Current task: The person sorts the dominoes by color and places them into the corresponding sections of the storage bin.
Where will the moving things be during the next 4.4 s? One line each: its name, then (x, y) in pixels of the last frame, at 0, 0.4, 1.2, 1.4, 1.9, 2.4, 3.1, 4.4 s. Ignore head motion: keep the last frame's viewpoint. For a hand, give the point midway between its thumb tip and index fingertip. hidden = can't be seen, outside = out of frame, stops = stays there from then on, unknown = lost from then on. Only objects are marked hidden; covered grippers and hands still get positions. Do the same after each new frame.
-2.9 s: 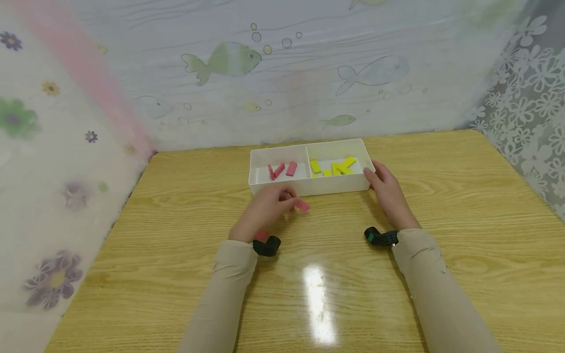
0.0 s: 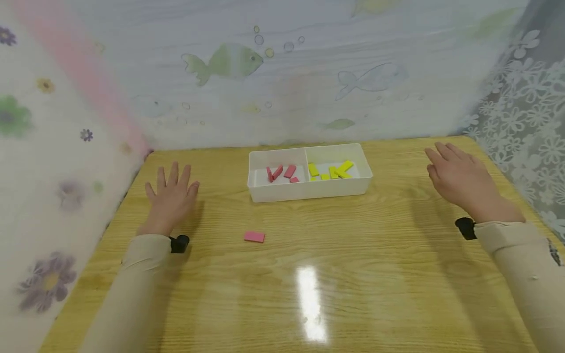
pink domino: (254, 236) (254, 236) (254, 236) (254, 236) (257, 231) (258, 190) (255, 174) (260, 181)
left hand: (192, 173) (206, 193) (235, 224) (246, 232) (251, 232) (250, 196) (249, 176) (193, 172)
right hand: (424, 160) (411, 162) (367, 169) (364, 169) (364, 172) (363, 172) (364, 172) (407, 161)

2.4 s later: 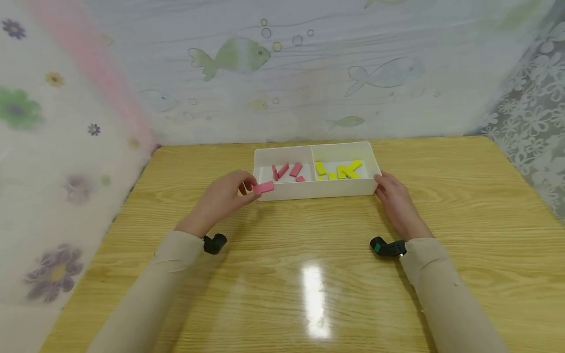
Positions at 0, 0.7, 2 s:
pink domino: (263, 187) (260, 171) (266, 179)
left hand: (255, 194) (254, 173) (199, 168)
right hand: (372, 171) (372, 171) (419, 161)

